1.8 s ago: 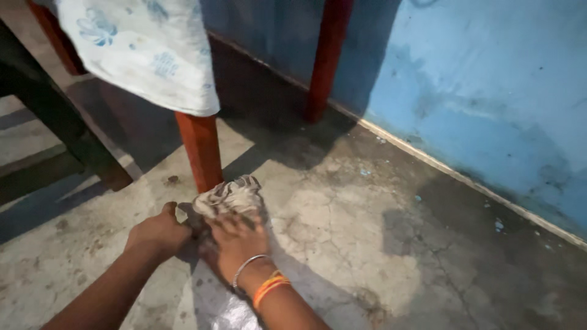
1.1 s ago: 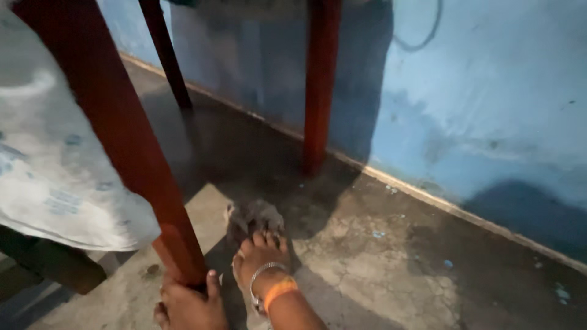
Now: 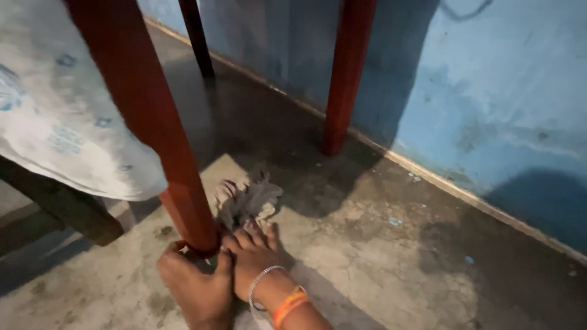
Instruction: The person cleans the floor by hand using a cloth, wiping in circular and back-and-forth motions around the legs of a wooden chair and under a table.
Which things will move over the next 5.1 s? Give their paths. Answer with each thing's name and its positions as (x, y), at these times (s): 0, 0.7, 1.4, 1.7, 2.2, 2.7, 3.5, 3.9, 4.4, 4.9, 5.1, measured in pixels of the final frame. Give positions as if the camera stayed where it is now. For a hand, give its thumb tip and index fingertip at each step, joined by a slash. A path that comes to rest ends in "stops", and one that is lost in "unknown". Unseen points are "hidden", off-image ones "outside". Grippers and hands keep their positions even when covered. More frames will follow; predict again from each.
pinkish-beige cleaning cloth: (248, 202) (305, 183) (374, 181) (321, 191) (346, 179) (346, 182) (399, 197) (352, 232) (341, 259) (224, 329) outside
left hand: (225, 247)/(183, 240) (237, 253)/(184, 241) (214, 268)/(164, 266) (215, 266)/(179, 261) (312, 237)/(292, 215) (329, 234)/(316, 201) (327, 237)/(311, 205) (318, 236)/(306, 217) (294, 302)/(292, 259) outside/(180, 304) outside/(175, 305)
right hand: (231, 261)/(228, 242) (286, 224)/(290, 206) (376, 207)/(387, 185) (294, 236)/(298, 209) (366, 220)/(357, 201) (332, 234)/(336, 215) (375, 229)/(382, 204) (377, 289)/(372, 250) outside/(308, 298) outside/(232, 307) outside

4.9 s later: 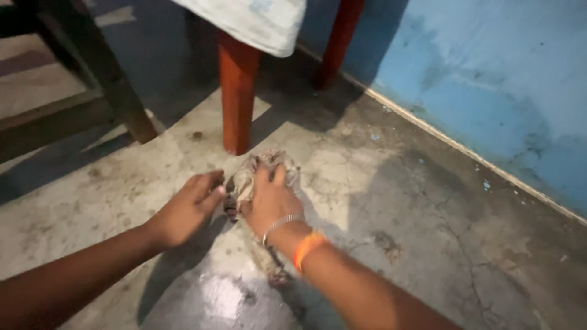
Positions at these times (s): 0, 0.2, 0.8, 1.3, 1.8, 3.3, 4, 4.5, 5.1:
pinkish-beige cleaning cloth: (260, 183) (255, 232) (194, 244) (198, 246) (286, 229) (225, 251) (149, 281) (276, 230) (206, 227)
left hand: (221, 191)/(220, 175) (208, 184)/(214, 177) (185, 185)/(206, 198) (177, 230)/(173, 203) (183, 250)/(181, 215) (145, 255)/(151, 218) (146, 241)/(145, 211) (130, 253)/(122, 218) (134, 241)/(126, 208)
right hand: (245, 206)/(264, 172) (234, 217)/(247, 194) (209, 234)/(243, 222) (158, 306)/(171, 256) (295, 261)/(314, 225) (237, 295)/(249, 242) outside/(160, 284) (244, 258)/(264, 231) (165, 257)/(189, 223)

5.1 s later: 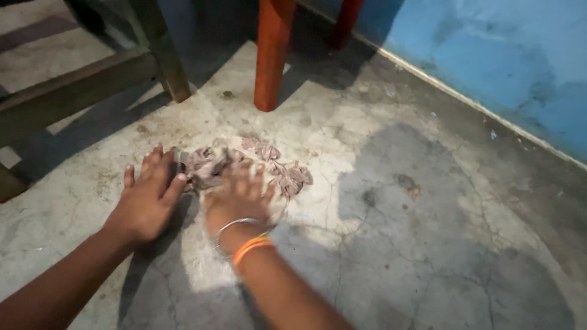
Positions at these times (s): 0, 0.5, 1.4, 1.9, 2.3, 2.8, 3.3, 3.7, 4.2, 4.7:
pinkish-beige cleaning cloth: (243, 170) (220, 149) (221, 151) (214, 179) (195, 221) (201, 164) (188, 162) (204, 164) (193, 146) (176, 176)
left hand: (180, 180)/(168, 153) (152, 174)/(134, 152) (179, 181)/(163, 148) (181, 185)/(165, 153) (185, 179)/(165, 149) (155, 168)/(130, 149) (137, 154)/(115, 139) (136, 178)/(112, 159) (133, 161)/(117, 144) (130, 161)/(108, 148)
right hand: (209, 194)/(226, 166) (184, 163)/(193, 136) (195, 186)/(212, 157) (226, 232)/(219, 197) (194, 304)/(157, 283) (164, 193)/(161, 154) (167, 218)/(155, 170) (161, 199)/(159, 153) (158, 174)/(165, 138) (129, 237)/(139, 186)

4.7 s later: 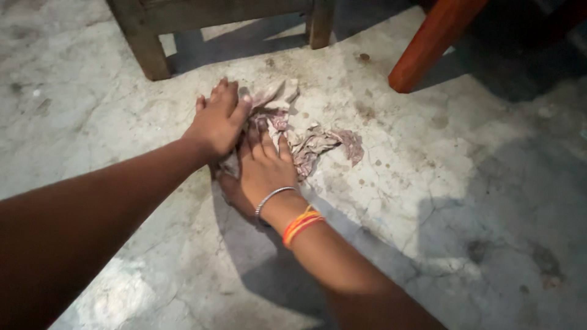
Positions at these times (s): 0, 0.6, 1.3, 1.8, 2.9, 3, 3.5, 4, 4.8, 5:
pinkish-beige cleaning cloth: (280, 133) (303, 82) (311, 117) (495, 209) outside (580, 172) outside (578, 127) outside outside
left hand: (246, 102)/(232, 82) (246, 128)/(234, 82) (275, 119)/(268, 86) (413, 194)/(412, 155) (566, 183)/(553, 154) (570, 181)/(555, 151) (561, 191)/(549, 152) (546, 153)/(551, 125) (571, 142)/(577, 117) (572, 144)/(576, 119)
right hand: (220, 172)/(244, 129) (260, 97)/(279, 72) (279, 156)/(296, 126) (470, 237)/(497, 220) (583, 187)/outside (529, 166)/(556, 149) outside (552, 129)/(563, 111) outside (558, 134)/(576, 115)

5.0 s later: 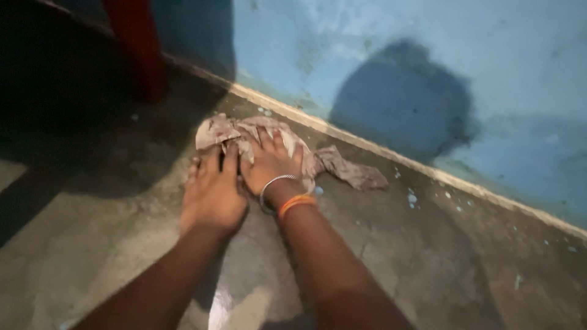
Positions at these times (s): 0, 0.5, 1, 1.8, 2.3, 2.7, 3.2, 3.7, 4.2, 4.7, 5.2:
pinkish-beige cleaning cloth: (280, 147) (459, 199) (314, 243) outside (272, 256) (202, 203) (125, 175) (167, 131) (248, 124) (219, 136) (264, 113)
left hand: (243, 173)/(232, 141) (264, 179)/(253, 149) (260, 220)/(250, 189) outside/(157, 329) outside/(127, 294) (126, 223)/(109, 203) (83, 215)/(39, 189) (107, 214)/(74, 199) (175, 181)/(148, 142) (199, 182)/(176, 147) (195, 171)/(173, 134)
right hand: (238, 158)/(243, 125) (436, 204)/(459, 192) (234, 299)/(263, 250) outside (206, 274)/(242, 220) (163, 221)/(161, 186) (57, 198)/(59, 152) (176, 163)/(184, 132) (234, 132)/(251, 109) (157, 115)/(196, 99) (249, 120)/(270, 100)

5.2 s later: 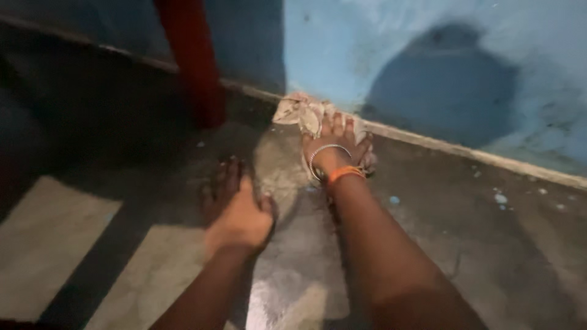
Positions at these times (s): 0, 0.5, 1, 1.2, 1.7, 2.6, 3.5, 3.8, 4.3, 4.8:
pinkish-beige cleaning cloth: (319, 124) (329, 143) (301, 211) (296, 227) (287, 309) outside outside outside outside outside
left hand: (265, 193)/(239, 157) (252, 201)/(231, 163) (230, 173)/(234, 165) (235, 212)/(231, 190) outside/(180, 328) outside outside unknown
right hand: (306, 133)/(323, 110) (322, 165)/(333, 133) (247, 259)/(256, 211) (239, 310)/(251, 259) outside/(285, 285) outside outside outside outside unknown

